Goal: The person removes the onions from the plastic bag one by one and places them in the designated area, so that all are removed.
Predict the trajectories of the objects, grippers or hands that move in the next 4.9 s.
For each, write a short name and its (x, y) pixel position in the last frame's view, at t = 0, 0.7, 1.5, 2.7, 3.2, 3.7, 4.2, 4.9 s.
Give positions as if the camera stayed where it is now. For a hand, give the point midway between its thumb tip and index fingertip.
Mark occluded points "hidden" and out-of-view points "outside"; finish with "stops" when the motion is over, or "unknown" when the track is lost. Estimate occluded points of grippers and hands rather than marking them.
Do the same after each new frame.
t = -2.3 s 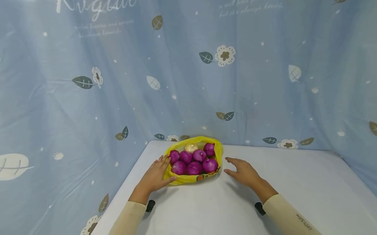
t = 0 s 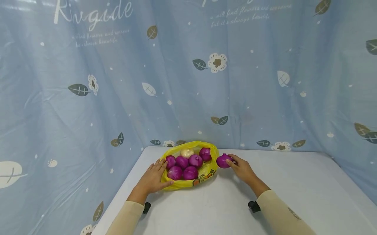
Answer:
purple onion: (224, 161) (226, 165) (233, 163) stops
purple onion: (190, 173) (190, 173) (190, 173) (190, 173) (190, 173) (191, 174) (192, 171) (211, 167)
right hand: (227, 158) (236, 160) (231, 164) (213, 163) (195, 168) (189, 173) (193, 169) (213, 164)

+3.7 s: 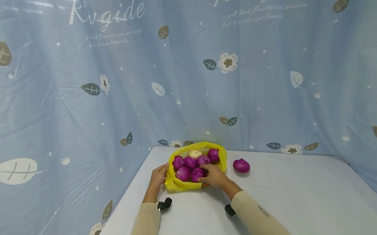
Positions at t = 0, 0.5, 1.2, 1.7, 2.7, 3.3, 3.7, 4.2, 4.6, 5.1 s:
purple onion: (199, 175) (201, 172) (220, 169) (236, 168) (260, 167) (266, 168) (265, 168) (264, 169) (261, 167) (266, 168)
right hand: (197, 174) (202, 170) (223, 166) (239, 166) (264, 165) (271, 167) (270, 167) (269, 168) (267, 168) (266, 168)

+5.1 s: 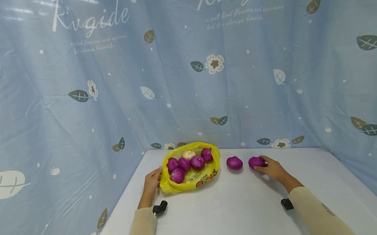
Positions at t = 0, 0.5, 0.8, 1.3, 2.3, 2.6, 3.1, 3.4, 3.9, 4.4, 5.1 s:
purple onion: (197, 163) (197, 163) (197, 163) (197, 163) (197, 163) (197, 162) (198, 164) (199, 164) (211, 158) (226, 153) (248, 151)
right hand: (257, 163) (257, 163) (258, 159) (242, 155) (203, 161) (197, 162) (195, 165) (197, 164) (209, 159) (226, 151) (249, 149)

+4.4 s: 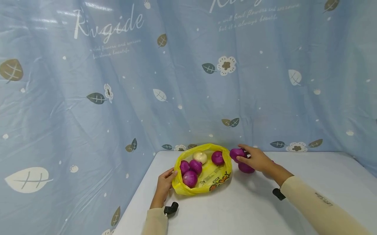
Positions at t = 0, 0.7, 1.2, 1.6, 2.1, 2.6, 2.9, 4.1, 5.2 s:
purple onion: (238, 155) (261, 154) (277, 158) (291, 162) (299, 168) stops
right hand: (237, 153) (262, 152) (278, 156) (292, 161) (300, 167) (301, 169) (299, 171) (301, 172) (246, 168)

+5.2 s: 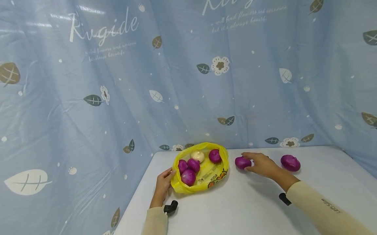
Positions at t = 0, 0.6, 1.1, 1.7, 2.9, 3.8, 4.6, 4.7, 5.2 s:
purple onion: (188, 178) (188, 178) (188, 178) (188, 178) (190, 177) (203, 173) (218, 173) (220, 173) (228, 174)
right hand: (242, 164) (218, 170) (207, 172) (194, 174) (187, 177) (202, 171) (219, 173) (221, 173) (229, 173)

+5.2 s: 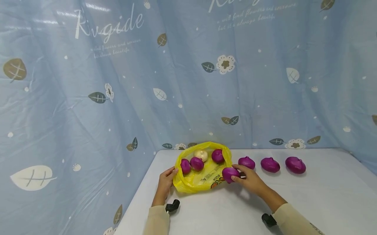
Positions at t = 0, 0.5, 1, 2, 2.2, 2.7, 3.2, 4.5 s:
purple onion: (231, 174) (242, 178) (247, 180) (250, 182) (249, 182) (248, 181) (251, 182) (244, 181)
right hand: (232, 173) (242, 176) (246, 179) (250, 182) (249, 182) (247, 182) (252, 182) (210, 167)

